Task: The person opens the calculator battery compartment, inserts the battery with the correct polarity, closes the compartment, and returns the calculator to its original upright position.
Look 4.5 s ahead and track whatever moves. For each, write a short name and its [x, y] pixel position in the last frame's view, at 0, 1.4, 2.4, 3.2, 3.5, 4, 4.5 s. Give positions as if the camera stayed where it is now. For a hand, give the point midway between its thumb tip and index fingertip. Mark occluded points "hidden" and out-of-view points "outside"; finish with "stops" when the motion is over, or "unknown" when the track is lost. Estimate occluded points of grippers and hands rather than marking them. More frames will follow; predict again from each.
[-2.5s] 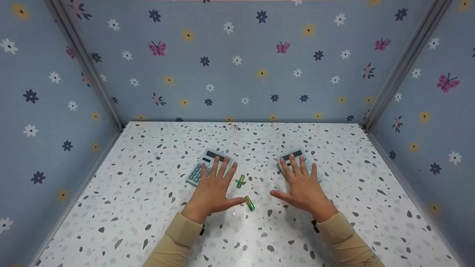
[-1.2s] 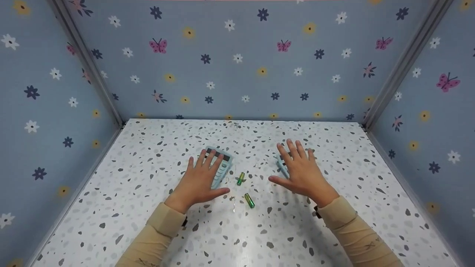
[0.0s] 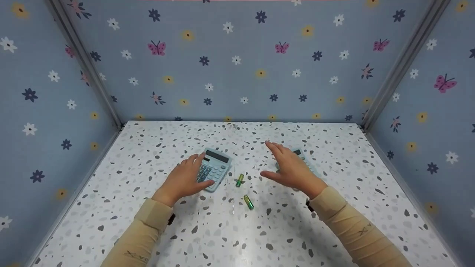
left hand: [204, 164] [188, 171] [188, 170] [188, 173] stops
right hand: [258, 154] [244, 157] [233, 157] [227, 157] stops

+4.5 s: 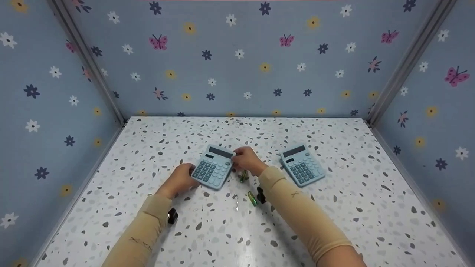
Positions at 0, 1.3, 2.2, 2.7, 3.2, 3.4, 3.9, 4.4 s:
light blue calculator: [214, 167] [226, 157] [239, 158] [244, 161] [247, 161] stops
left hand: [192, 172] [205, 160] [218, 166] [224, 168] [227, 171] [229, 170] [230, 165] [229, 159]
right hand: [227, 153] [241, 143] [252, 146] [255, 147] [258, 147] [259, 146] [264, 145] [265, 143]

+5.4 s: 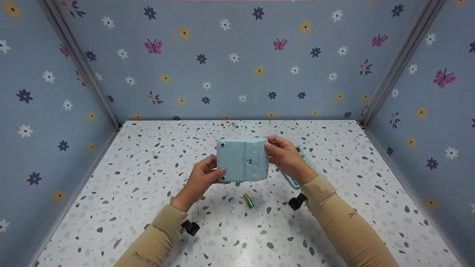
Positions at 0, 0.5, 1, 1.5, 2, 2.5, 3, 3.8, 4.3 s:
light blue calculator: [242, 160] [242, 162] [240, 166] [232, 166] [227, 167] stops
light blue battery cover: [255, 160] [254, 161] [251, 164] [246, 162] [241, 161] stops
left hand: [222, 160] [221, 156] [219, 157] [212, 156] stops
right hand: [258, 140] [257, 142] [253, 145] [249, 144] [237, 151] [230, 155] stops

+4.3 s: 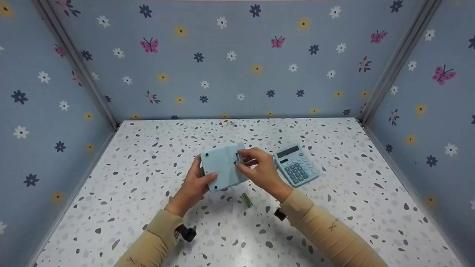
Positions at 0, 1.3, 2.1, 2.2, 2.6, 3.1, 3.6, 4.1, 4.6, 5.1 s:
light blue calculator: [224, 167] [222, 165] [217, 165] [216, 165] [214, 166] [210, 166] [206, 167] [204, 166] stops
light blue battery cover: [241, 159] [253, 155] [265, 158] [266, 159] [268, 165] [269, 173] [269, 181] [269, 184] [269, 185] [271, 188]
left hand: [208, 158] [205, 156] [198, 155] [198, 156] [195, 157] [191, 157] [188, 157] [185, 157] [183, 158] [181, 159]
right hand: [232, 155] [247, 150] [259, 155] [260, 156] [262, 163] [264, 172] [265, 179] [263, 182] [262, 182] [264, 178]

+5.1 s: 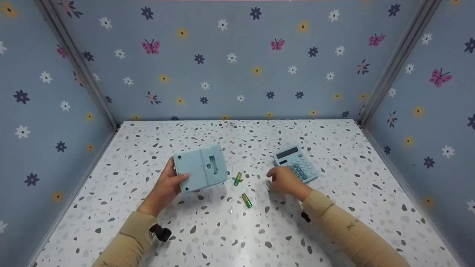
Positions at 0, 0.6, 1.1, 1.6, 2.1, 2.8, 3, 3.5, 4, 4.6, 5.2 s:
green and gold battery: [246, 200] [246, 200] [246, 200] [246, 200] [246, 200] [246, 201] [245, 199] [244, 185] [244, 173] [246, 167] [240, 167]
right hand: [263, 179] [257, 171] [247, 174] [240, 183] [237, 191] [238, 196] [238, 195] [237, 184] [237, 171] [239, 166] [233, 163]

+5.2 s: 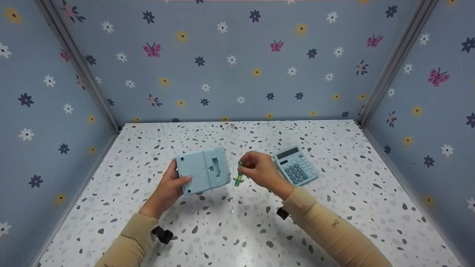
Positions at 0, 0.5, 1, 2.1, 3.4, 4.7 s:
light blue calculator: [203, 171] [204, 171] [206, 171] [209, 172] [214, 172] [215, 172]
green and gold battery: [240, 168] [235, 165] [231, 163] [222, 169] [228, 169] [229, 170]
left hand: [184, 161] [185, 162] [186, 162] [189, 161] [196, 162] [198, 163]
right hand: [234, 163] [228, 160] [224, 158] [217, 161] [224, 158] [225, 157]

